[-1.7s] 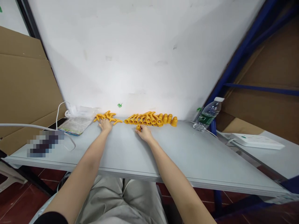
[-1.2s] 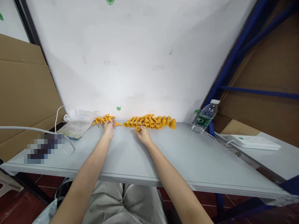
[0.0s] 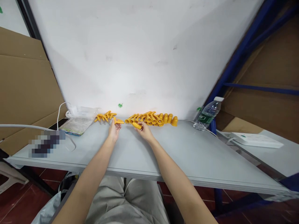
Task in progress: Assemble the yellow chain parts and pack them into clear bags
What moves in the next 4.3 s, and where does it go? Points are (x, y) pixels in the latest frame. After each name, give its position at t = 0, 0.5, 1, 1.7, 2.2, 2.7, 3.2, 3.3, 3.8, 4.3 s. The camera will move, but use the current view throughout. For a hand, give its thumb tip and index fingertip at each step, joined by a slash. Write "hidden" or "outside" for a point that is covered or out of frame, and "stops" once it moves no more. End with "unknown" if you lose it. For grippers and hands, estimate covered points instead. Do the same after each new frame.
yellow handle with metal spiral: (119, 122) (123, 122) (122, 124) (123, 124) stops
left hand: (113, 118)/(117, 120) (125, 123)/(122, 117) (122, 128)/(123, 123) (123, 127)/(124, 123) stops
right hand: (134, 127)/(136, 124) (135, 125)/(135, 121) (135, 127)/(134, 120) (139, 119)/(137, 130) (139, 118)/(139, 129) (137, 125)/(137, 123) (136, 125)/(136, 121) (137, 125)/(137, 122) (137, 121)/(138, 126) (137, 119)/(140, 127)

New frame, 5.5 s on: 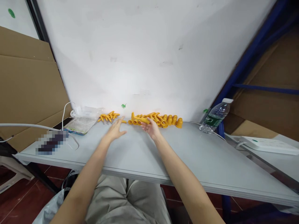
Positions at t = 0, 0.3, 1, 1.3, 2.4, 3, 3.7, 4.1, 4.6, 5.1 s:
yellow plastic sleeve: (144, 120) (147, 117) (157, 120) (165, 121) (164, 123) hidden hidden hidden hidden hidden
yellow handle with metal spiral: (135, 118) (145, 111) (154, 115) (159, 117) (159, 118) hidden hidden hidden hidden hidden
yellow handle with metal spiral: (123, 122) (123, 122) (123, 122) (123, 122) (123, 122) (123, 130) (120, 124) (121, 125) (120, 124) (124, 125)
yellow plastic sleeve: (179, 124) (179, 124) (179, 124) (179, 124) (180, 122) (172, 109) (146, 118) (138, 123) stops
left hand: (125, 130)/(124, 119) (81, 134)/(76, 126) unknown
right hand: (146, 117)/(144, 120) (144, 118)/(145, 115) (154, 122)/(155, 117) (163, 122)/(163, 118) (174, 124)/(175, 124) (170, 110)/(175, 108) (144, 120)/(147, 116) (139, 125)/(139, 120) (140, 125)/(140, 120) (138, 125)/(137, 120)

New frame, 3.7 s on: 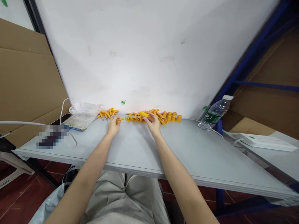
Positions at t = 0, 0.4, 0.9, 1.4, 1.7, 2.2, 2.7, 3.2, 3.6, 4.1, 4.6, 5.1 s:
yellow handle with metal spiral: (119, 120) (120, 121) (119, 121) (123, 122) (125, 122) stops
yellow plastic sleeve: (145, 114) (137, 119) (138, 120) (136, 121) stops
left hand: (119, 121)/(121, 119) (119, 123)/(121, 120) (118, 122)/(119, 120) (123, 123)/(124, 119) (124, 123)/(126, 119) (124, 123)/(126, 119) (123, 123)/(125, 119) (124, 122)/(126, 118) (125, 123)/(127, 119) (128, 124)/(126, 119) stops
right hand: (144, 117)/(146, 113) (138, 122)/(139, 117) (139, 122)/(139, 117) (137, 122)/(137, 117) (139, 119)/(139, 124) (140, 117)/(142, 128) (139, 121)/(139, 121) (141, 114)/(144, 125) (141, 115)/(142, 127) (140, 118)/(139, 116) (140, 119)/(139, 119) (140, 118)/(141, 123)

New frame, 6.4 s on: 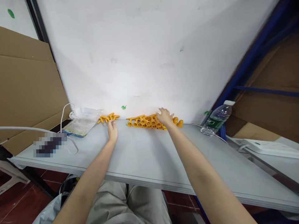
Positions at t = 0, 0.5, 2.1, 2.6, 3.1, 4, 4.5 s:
yellow plastic sleeve: hidden hidden (174, 126) (176, 131) (175, 131) (153, 131) (139, 131)
yellow handle with metal spiral: hidden hidden hidden hidden (105, 119) (108, 116) (117, 126)
left hand: (113, 122)/(114, 120) (114, 122)/(115, 120) (117, 124)/(117, 121) (120, 129)/(122, 126) (109, 122)/(110, 117) (110, 113)/(111, 112) (116, 121)/(113, 118)

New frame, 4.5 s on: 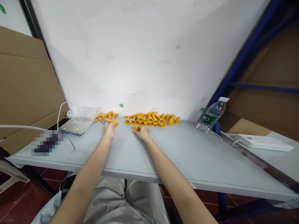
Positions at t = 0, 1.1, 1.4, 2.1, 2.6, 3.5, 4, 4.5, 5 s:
yellow handle with metal spiral: (114, 124) (119, 124) (118, 125) (122, 126) stops
left hand: (114, 118)/(111, 116) (119, 126)/(121, 123) (117, 127)/(119, 123) (121, 126)/(122, 120) (120, 126)/(122, 120) (119, 126)/(122, 120) (122, 126)/(123, 120) stops
right hand: (133, 130)/(136, 131) (136, 127)/(134, 122) (137, 127)/(134, 122) (134, 128)/(133, 122) (133, 127)/(135, 127) (136, 121)/(135, 129) (137, 118)/(137, 129) (135, 126)/(135, 122) (135, 124)/(136, 125)

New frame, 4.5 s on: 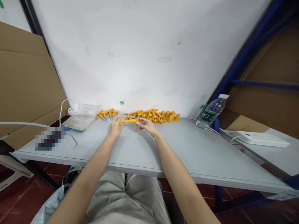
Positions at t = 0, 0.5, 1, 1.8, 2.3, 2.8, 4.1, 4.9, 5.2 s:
yellow plastic sleeve: (133, 121) (133, 121) (133, 121) (134, 121) (133, 122) (133, 121) (133, 124) (139, 114) hidden
right hand: (135, 123)/(136, 119) (136, 121)/(136, 122) (136, 118)/(140, 125) (136, 121)/(138, 122) (135, 116)/(139, 125) (136, 121)/(137, 121) (135, 120)/(135, 125) (133, 117)/(134, 114) (145, 110)/(147, 105)

